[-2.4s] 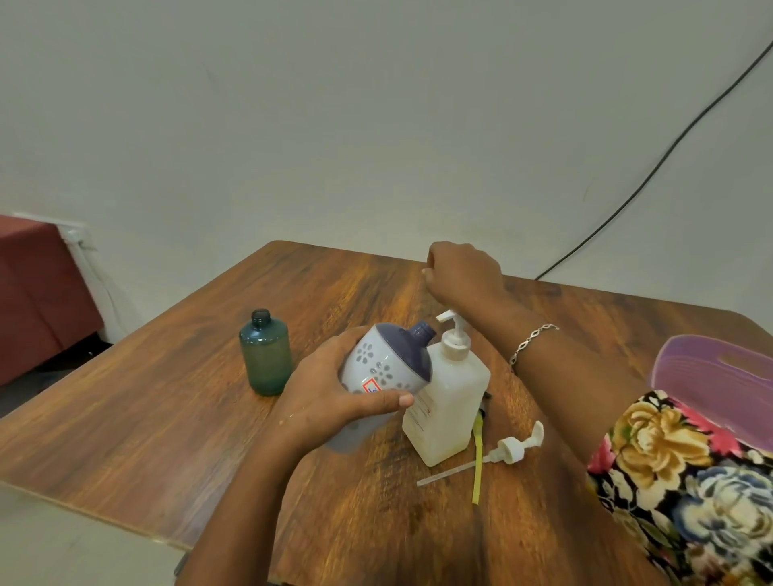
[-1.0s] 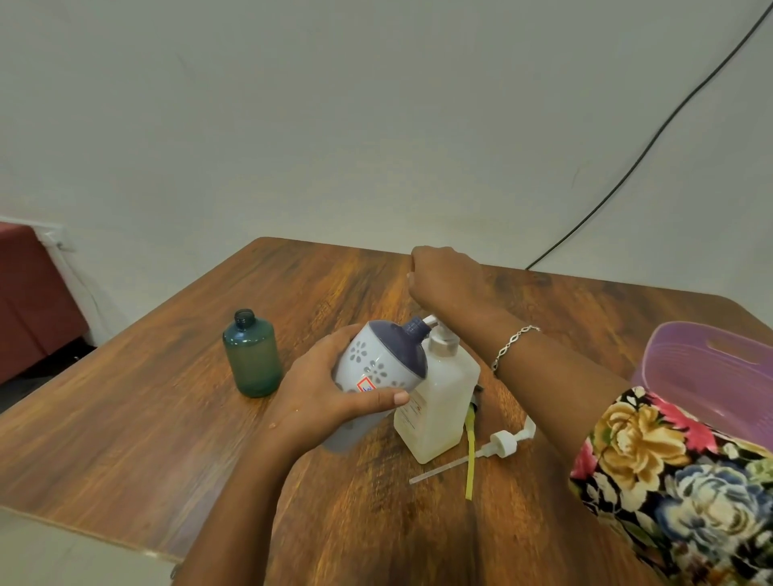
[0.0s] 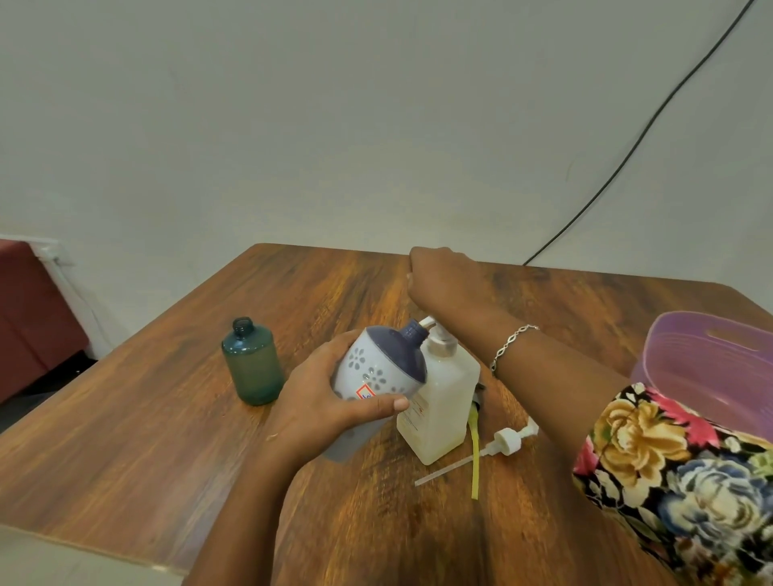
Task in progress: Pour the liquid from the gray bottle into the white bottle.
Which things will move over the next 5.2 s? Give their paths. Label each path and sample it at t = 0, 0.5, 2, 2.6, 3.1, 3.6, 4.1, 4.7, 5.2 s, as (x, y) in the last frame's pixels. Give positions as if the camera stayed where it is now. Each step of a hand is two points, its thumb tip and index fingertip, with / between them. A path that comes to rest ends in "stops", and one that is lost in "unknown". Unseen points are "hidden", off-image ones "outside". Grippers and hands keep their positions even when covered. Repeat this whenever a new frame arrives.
right hand: (420, 269)/(419, 270) (419, 260)/(421, 258) (414, 253)/(416, 253) (414, 261)/(415, 258) (414, 262)/(413, 263) (409, 260)/(407, 273) (425, 290)/(413, 324) (418, 301)/(412, 326) (415, 299)/(413, 326)

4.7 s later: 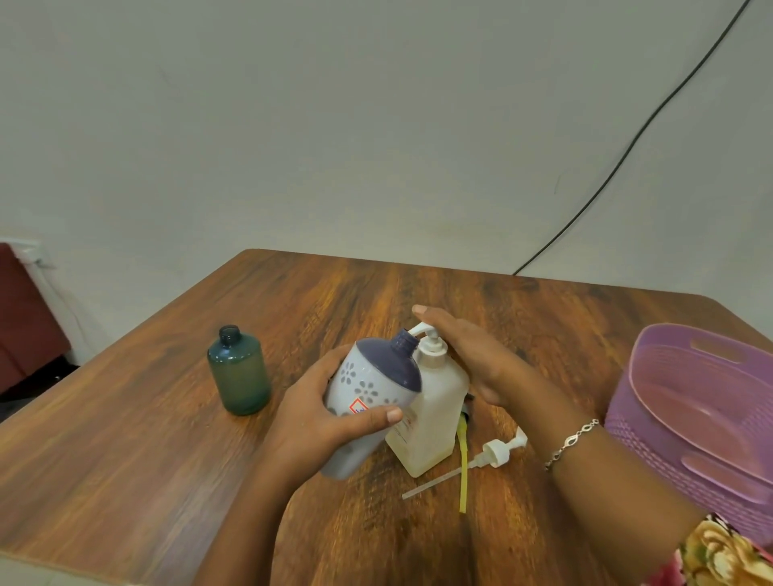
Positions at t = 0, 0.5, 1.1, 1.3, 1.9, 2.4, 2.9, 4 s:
left hand: (395, 419)/(372, 348) (391, 424)/(369, 351) (396, 423)/(373, 350) (395, 420)/(372, 350) (395, 425)/(373, 352) (395, 422)/(373, 353) (399, 425)/(370, 347) (390, 434)/(369, 360)
right hand: (407, 312)/(400, 336) (404, 309)/(402, 336) (406, 304)/(400, 325) (418, 306)/(409, 326) (409, 314)/(403, 335) (410, 311)/(402, 334) (406, 251)/(416, 325) (398, 309)/(411, 333)

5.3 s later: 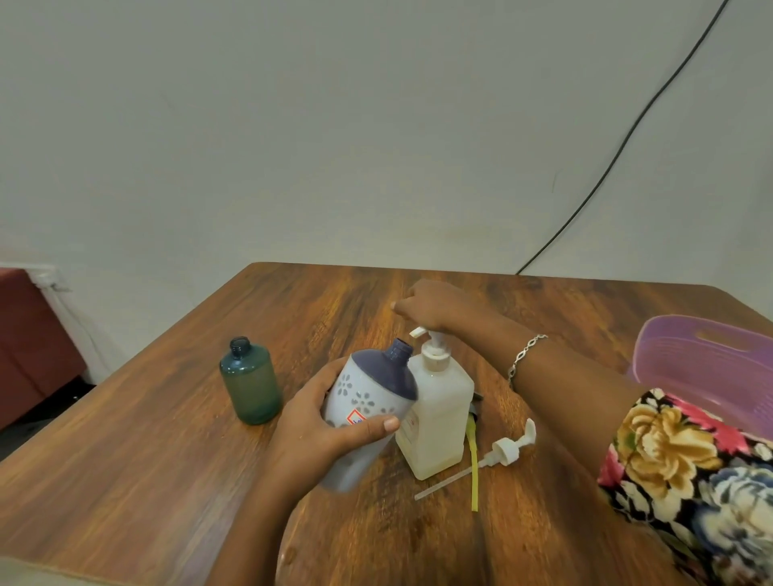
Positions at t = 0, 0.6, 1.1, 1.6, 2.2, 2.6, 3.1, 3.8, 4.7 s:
right hand: (393, 302)/(414, 318) (383, 294)/(399, 312) (399, 303)/(402, 312) (403, 302)/(400, 312) (400, 297)/(399, 302) (405, 301)/(402, 306) (401, 311)/(394, 314) (399, 299)/(401, 310) (405, 294)/(401, 300)

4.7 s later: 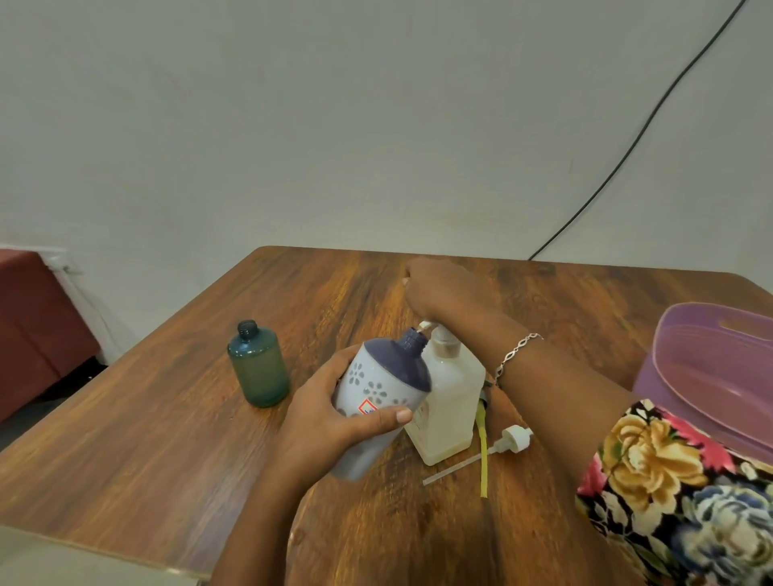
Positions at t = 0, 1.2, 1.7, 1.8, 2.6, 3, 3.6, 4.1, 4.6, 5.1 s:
left hand: (406, 419)/(384, 352) (404, 413)/(382, 347) (409, 411)/(386, 344) (409, 411)/(385, 346) (405, 418)/(381, 352) (402, 413)/(379, 347) (398, 413)/(372, 339) (407, 412)/(383, 342) stops

